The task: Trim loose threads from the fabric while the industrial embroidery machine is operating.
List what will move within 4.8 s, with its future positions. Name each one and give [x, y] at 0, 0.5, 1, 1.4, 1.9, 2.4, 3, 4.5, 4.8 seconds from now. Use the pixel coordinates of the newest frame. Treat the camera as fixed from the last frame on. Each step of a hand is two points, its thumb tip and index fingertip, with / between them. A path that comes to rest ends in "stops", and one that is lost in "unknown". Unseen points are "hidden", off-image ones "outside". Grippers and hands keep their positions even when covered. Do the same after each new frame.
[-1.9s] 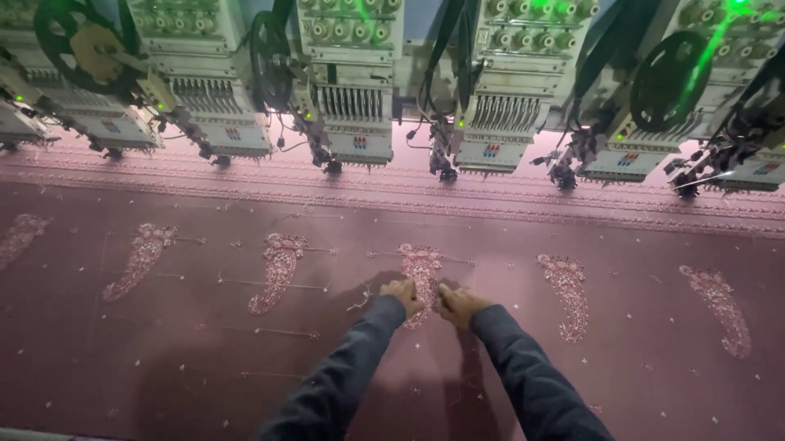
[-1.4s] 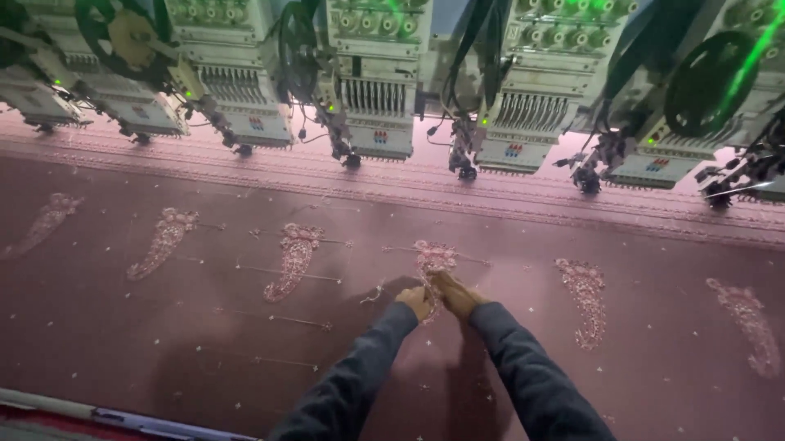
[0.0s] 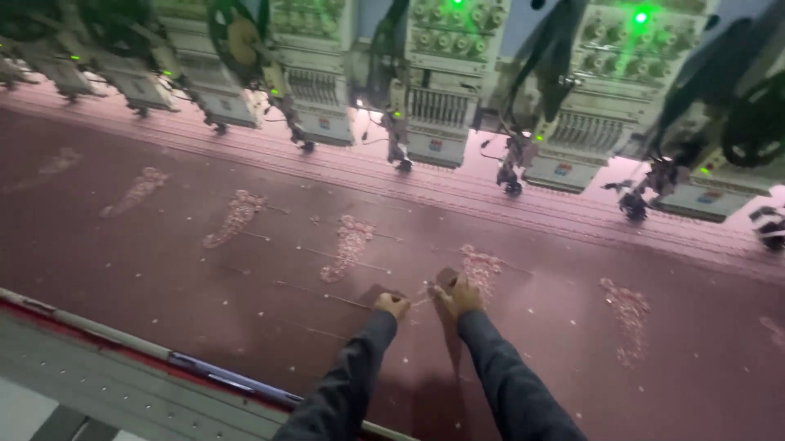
bunch of loose pink threads: [429, 289] [433, 278] [419, 284] [423, 293] [478, 311] [512, 314] [497, 328] [513, 293] [517, 287]
left hand: [408, 300]/[406, 299] [423, 295]/[414, 293] [414, 293]/[414, 296] [412, 303]/[417, 304] [475, 325]/[475, 324] [510, 305]/[511, 300] [459, 333]/[475, 321] [453, 300]/[458, 288] [493, 292]/[492, 287]
right hand: [435, 288]/[453, 283] [437, 276]/[442, 282] [416, 278]/[417, 283] [430, 281]/[421, 279] [475, 299]/[476, 300] [516, 307]/[510, 311] [500, 353]/[507, 318] [517, 294]/[518, 290] [515, 283]/[518, 286]

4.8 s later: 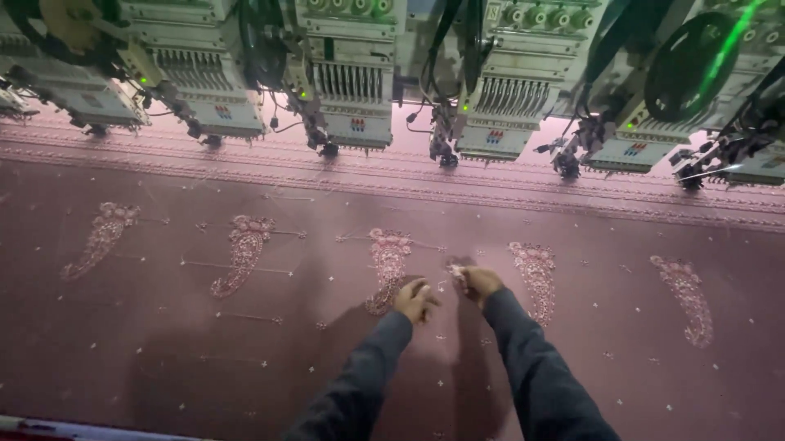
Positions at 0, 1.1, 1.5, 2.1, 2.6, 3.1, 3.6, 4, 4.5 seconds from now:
bunch of loose pink threads: [456, 272] [453, 261] [457, 266] [425, 259] [413, 258] [430, 273] [448, 288] hidden hidden
left hand: [430, 286]/[429, 280] [431, 280]/[430, 278] [413, 259]/[412, 254] [407, 266]/[406, 252] [393, 262]/[397, 257] [386, 272]/[384, 262] [407, 286]/[412, 281] [414, 262]/[414, 248] [414, 245]/[426, 235]
right hand: [454, 269]/[458, 270] [453, 266]/[444, 262] [447, 269]/[448, 265] [421, 272]/[427, 262] [410, 267]/[410, 256] [399, 280]/[392, 278] [444, 286]/[434, 288] [426, 259]/[447, 250] [417, 254]/[422, 249]

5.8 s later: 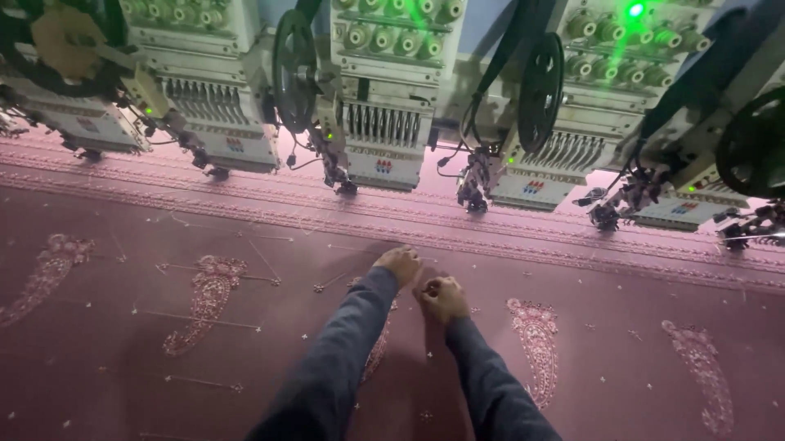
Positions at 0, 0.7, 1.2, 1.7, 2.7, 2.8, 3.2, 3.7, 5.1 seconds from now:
bunch of loose pink threads: [432, 288] [421, 282] [426, 282] [422, 292] [416, 309] [422, 306] [370, 287] [351, 267] hidden
left hand: [417, 270]/[420, 263] [407, 269]/[410, 258] [401, 283]/[407, 270] [402, 276]/[406, 270] [363, 299]/[368, 295] [346, 282]/[350, 279] [351, 278]/[345, 274] [335, 276]/[334, 264] [348, 261]/[346, 247]
right hand: [419, 295]/[422, 286] [400, 289]/[411, 289] [412, 291]/[418, 290] [406, 276]/[406, 270] [414, 307]/[401, 311] [421, 303]/[408, 304] [371, 287]/[367, 274] [353, 251]/[346, 249] [360, 271]/[382, 258]

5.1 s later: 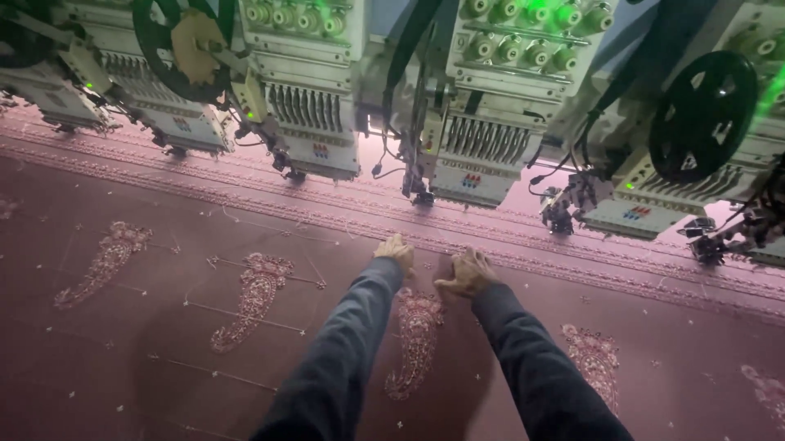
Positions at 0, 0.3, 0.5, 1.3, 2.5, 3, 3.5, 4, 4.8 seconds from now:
bunch of loose pink threads: hidden hidden hidden [432, 292] [377, 268] [415, 313] [434, 419] outside outside
left hand: [412, 273]/[410, 258] [413, 265]/[411, 253] [413, 264]/[412, 260] [349, 262]/[354, 258] [362, 276]/[365, 275] [411, 320]/[407, 312] [432, 372]/[426, 370] [423, 438]/[465, 440] [423, 430]/[432, 427]
right hand: [433, 287]/[454, 274] [443, 273]/[448, 267] [447, 275]/[446, 273] [432, 296]/[421, 292] [376, 248]/[379, 250] [419, 296]/[415, 295] [427, 411]/[425, 416] outside outside

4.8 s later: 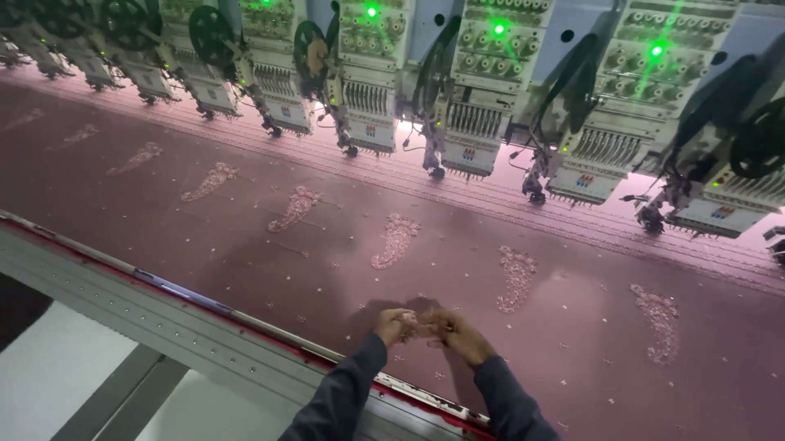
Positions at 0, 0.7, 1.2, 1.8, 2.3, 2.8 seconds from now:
bunch of loose pink threads: [420, 325] [370, 297] [379, 284] [411, 294] [400, 355] outside
left hand: [411, 319]/[418, 317] [369, 288]/[374, 285] [382, 279]/[385, 279] [413, 291]/[417, 294] [403, 347]/[407, 348] [367, 418]/[377, 411]
right hand: [431, 328]/[423, 316] [389, 290]/[394, 287] [382, 281]/[393, 287] [408, 296]/[410, 296] [389, 369]/[389, 342] [363, 439]/[354, 422]

